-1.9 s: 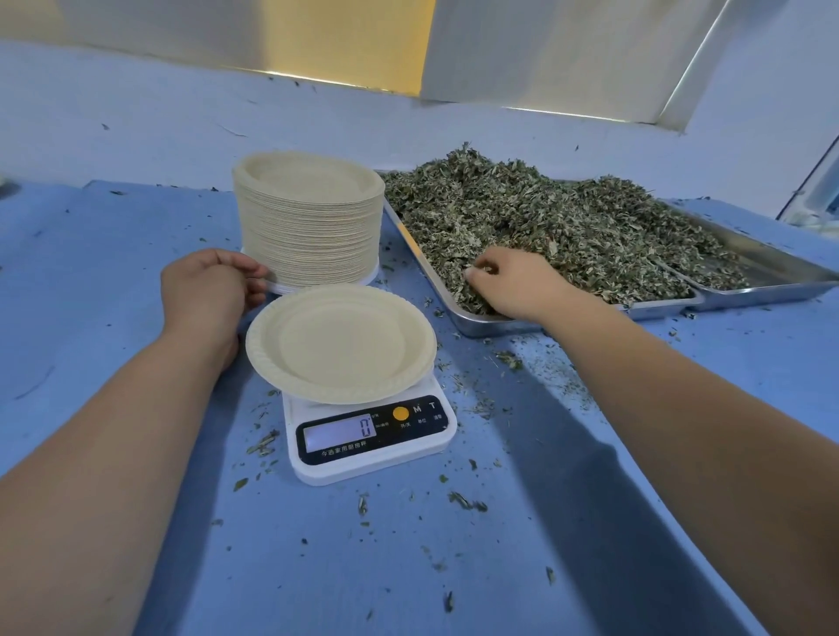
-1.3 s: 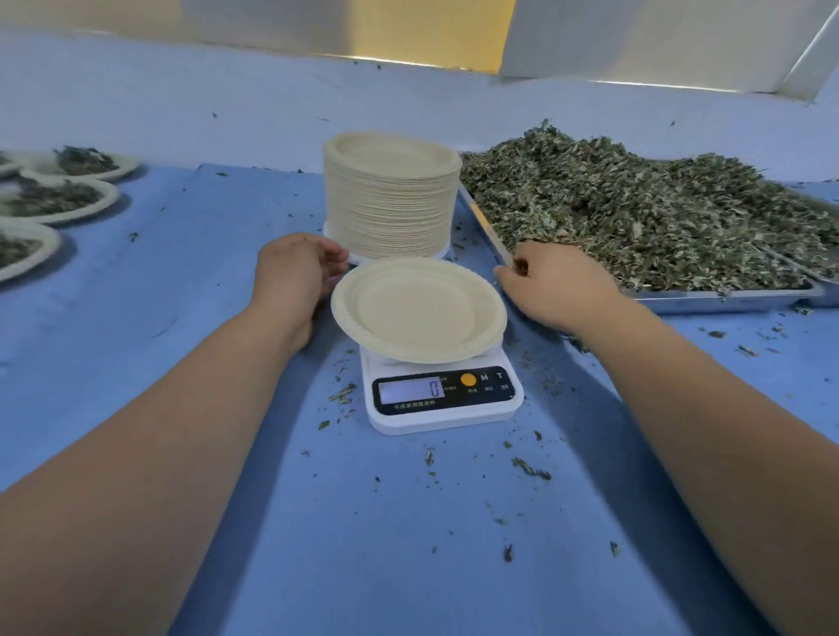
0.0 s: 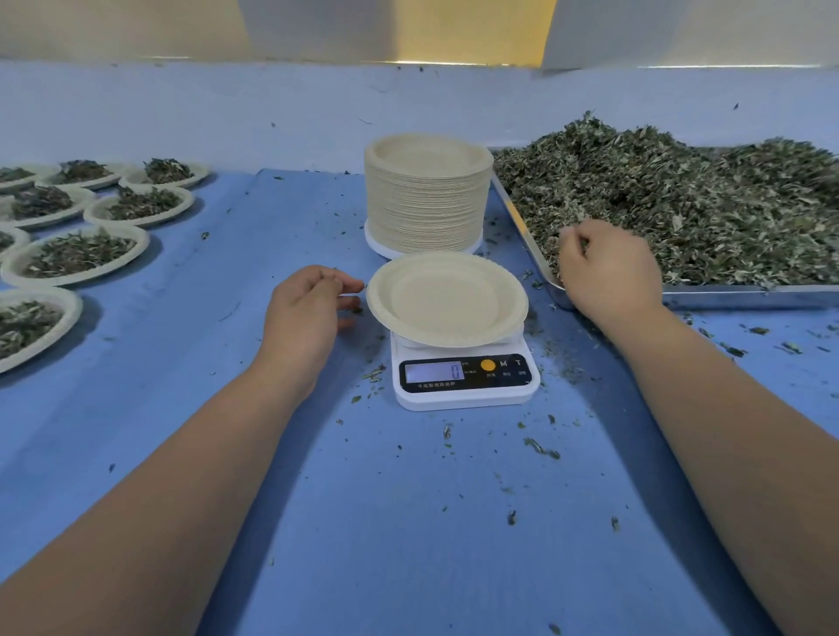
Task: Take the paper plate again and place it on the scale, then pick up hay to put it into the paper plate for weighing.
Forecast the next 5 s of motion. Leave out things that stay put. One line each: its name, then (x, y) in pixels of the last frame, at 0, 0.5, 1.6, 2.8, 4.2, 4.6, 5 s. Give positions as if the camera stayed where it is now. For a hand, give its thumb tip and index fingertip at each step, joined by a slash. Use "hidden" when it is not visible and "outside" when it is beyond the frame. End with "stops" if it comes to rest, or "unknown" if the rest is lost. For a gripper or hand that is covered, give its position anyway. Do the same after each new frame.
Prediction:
bunch of dried green hay: hidden (574, 238) (439, 297) stops
left hand: (329, 293)/(353, 289) (335, 297)/(362, 293) (337, 293)/(360, 291) (337, 296)/(360, 296) (341, 299)/(375, 294) stops
right hand: (572, 227)/(584, 265) (562, 210)/(578, 251) (534, 249)/(554, 270) (532, 260)/(570, 290) (431, 181)/(412, 204) (515, 188)/(500, 234) (568, 233)/(561, 239)

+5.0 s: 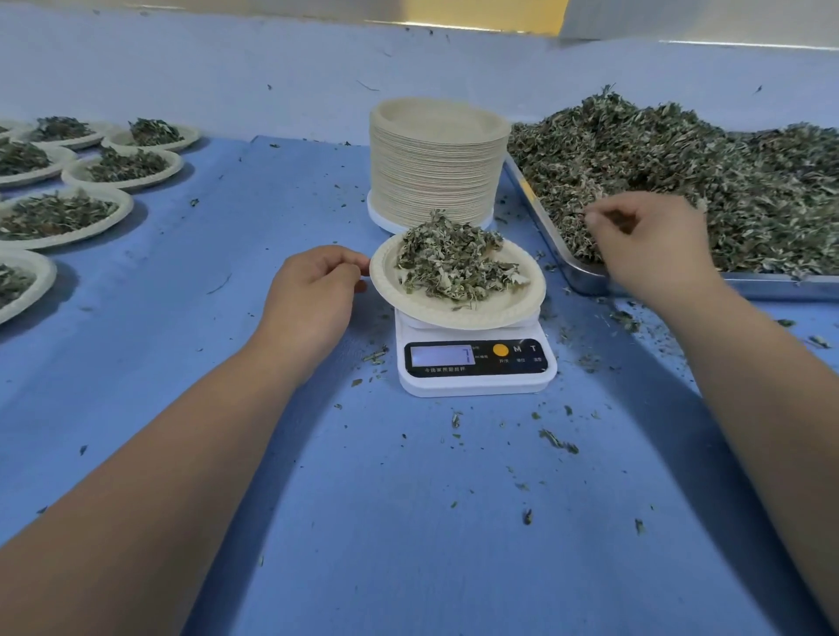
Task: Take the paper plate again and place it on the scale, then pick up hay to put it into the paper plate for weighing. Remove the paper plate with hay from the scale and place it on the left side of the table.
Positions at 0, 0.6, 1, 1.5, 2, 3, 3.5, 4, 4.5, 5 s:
beige paper plate: (458, 279) (458, 279) (458, 279) (458, 279) (458, 279) (458, 279) (448, 263) (200, 333) outside outside
bunch of dried green hay: (455, 266) (455, 266) (455, 266) (455, 266) (455, 266) (455, 266) (448, 263) (187, 342) outside outside
left hand: (346, 275)/(382, 275) (343, 273)/(378, 259) (344, 275)/(383, 264) (352, 260)/(376, 243) (351, 260)/(372, 246) (353, 251)/(376, 245) (365, 239)/(394, 287) (65, 323)/(114, 290) outside outside
right hand: (590, 211)/(581, 217) (405, 218)/(422, 243) (471, 219)/(461, 228) (444, 266)/(434, 238) (475, 210)/(471, 201) (538, 224)/(543, 245) (518, 231)/(519, 212) (300, 269)/(305, 257) outside outside

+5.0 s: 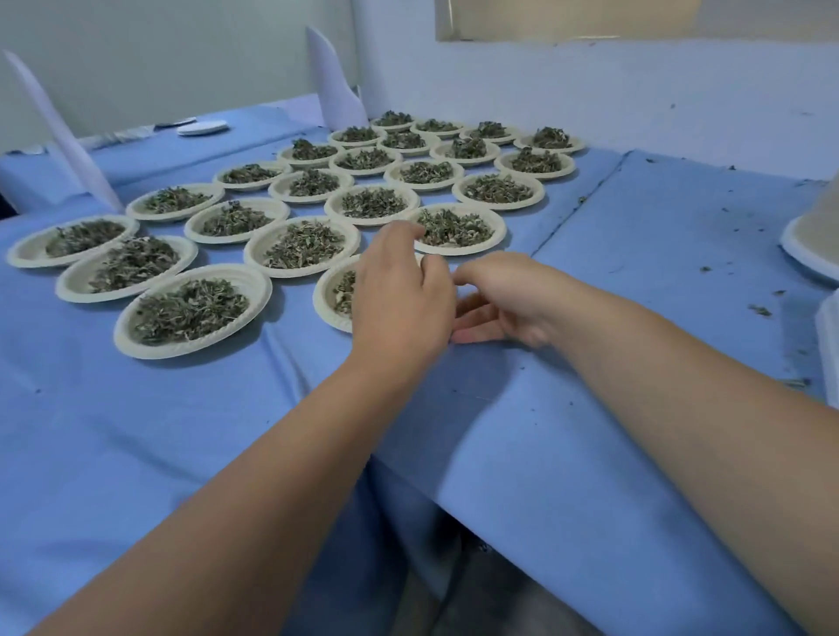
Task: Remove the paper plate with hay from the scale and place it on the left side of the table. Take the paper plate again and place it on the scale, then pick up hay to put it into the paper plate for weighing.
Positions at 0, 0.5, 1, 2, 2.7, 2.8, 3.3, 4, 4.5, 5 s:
beige paper plate: (374, 292) (422, 293) hidden hidden hidden hidden hidden hidden hidden hidden
bunch of dried green hay: (345, 294) (424, 292) hidden hidden hidden hidden hidden hidden hidden hidden
left hand: (419, 255)/(420, 226) (740, 254)/(759, 217) outside outside outside outside (809, 281)/outside (774, 307)/(812, 267) (763, 262)/(804, 261) outside
right hand: (449, 285)/(445, 287) (809, 258)/(796, 230) outside outside outside outside outside outside outside outside

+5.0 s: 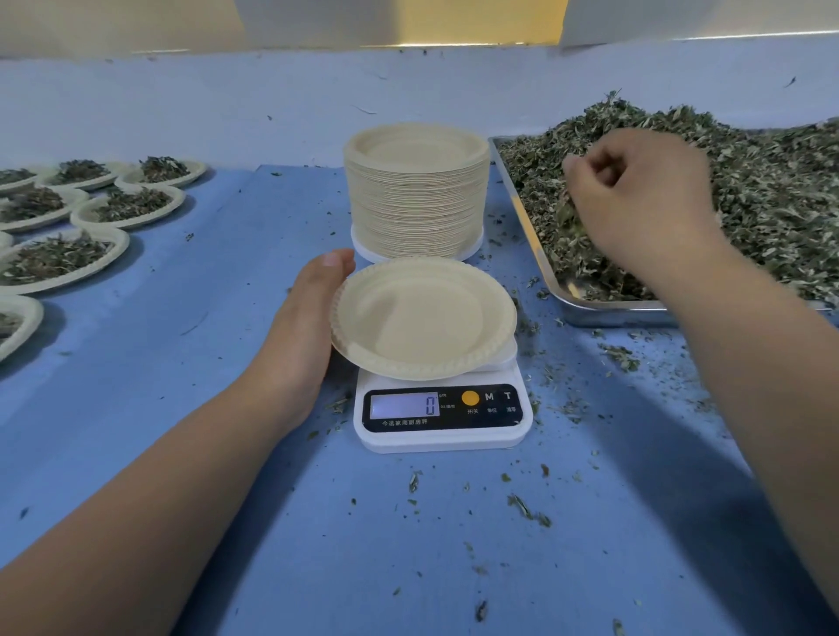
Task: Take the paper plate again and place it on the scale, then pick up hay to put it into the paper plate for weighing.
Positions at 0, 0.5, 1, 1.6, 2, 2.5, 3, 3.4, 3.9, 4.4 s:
bunch of dried green hay: (590, 216) (583, 256) (416, 296) (415, 320) stops
right hand: (573, 152)/(583, 189) (565, 205)/(578, 238) (390, 227)/(400, 244) (461, 191)/(457, 216) (491, 206)/(494, 228) (533, 237)/(575, 283) (518, 228)/(588, 289) (513, 250)/(574, 312) (518, 246)/(557, 270) (507, 260)/(576, 308)

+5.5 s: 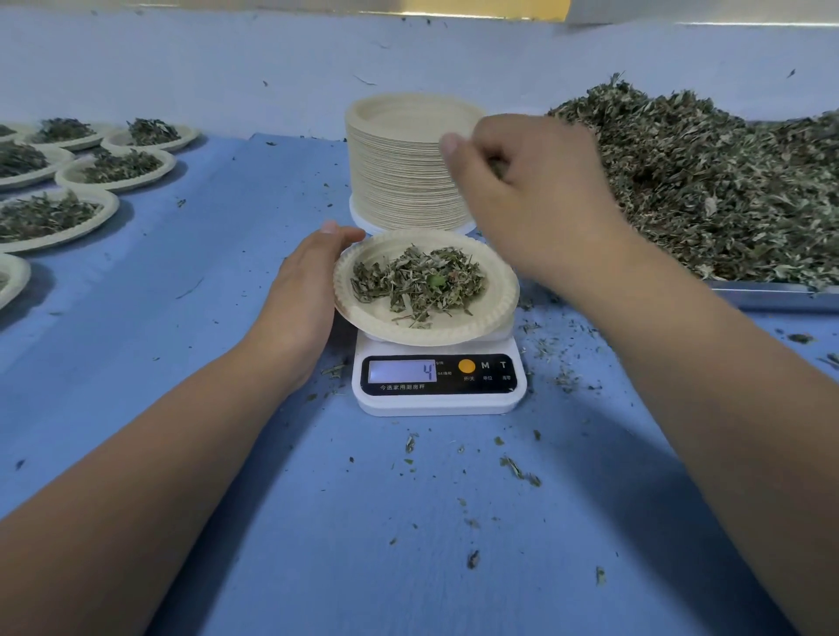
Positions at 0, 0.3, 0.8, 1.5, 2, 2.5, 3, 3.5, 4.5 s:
right hand: (447, 134)/(484, 195) (388, 246)/(407, 251) (412, 256)/(413, 243) (528, 225)/(569, 278) (516, 223)/(566, 262) (513, 240)/(576, 280) (549, 182)/(590, 229) (411, 211)/(444, 251) (514, 218)/(533, 224)

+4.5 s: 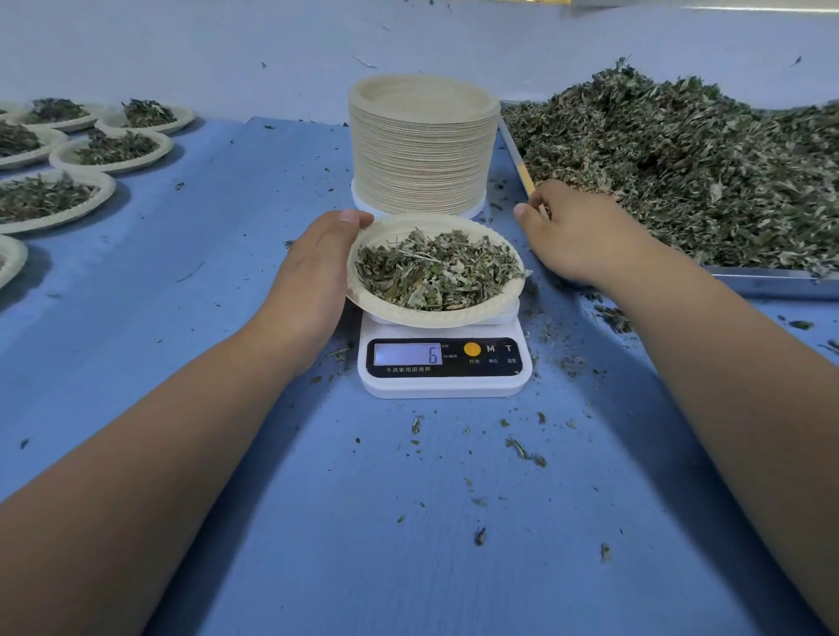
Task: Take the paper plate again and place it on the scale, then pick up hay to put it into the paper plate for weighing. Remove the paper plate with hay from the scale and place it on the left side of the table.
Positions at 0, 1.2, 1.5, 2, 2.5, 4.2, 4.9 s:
beige paper plate: (437, 269) (437, 269) (437, 269) (398, 255) (343, 232) (170, 126) (145, 118)
bunch of dried green hay: (433, 269) (433, 269) (433, 269) (393, 252) (325, 233) (158, 122) (142, 115)
left hand: (344, 215)/(385, 221) (346, 215)/(385, 219) (351, 216)/(386, 224) (309, 211)/(323, 199) (264, 222)/(280, 183) (163, 159)/(183, 152) (149, 153)/(157, 134)
right hand: (519, 202)/(537, 209) (590, 245)/(601, 254) (541, 195)/(533, 213) (462, 218)/(467, 222) (411, 224)/(424, 197) (224, 127)/(244, 122) (204, 151)/(215, 152)

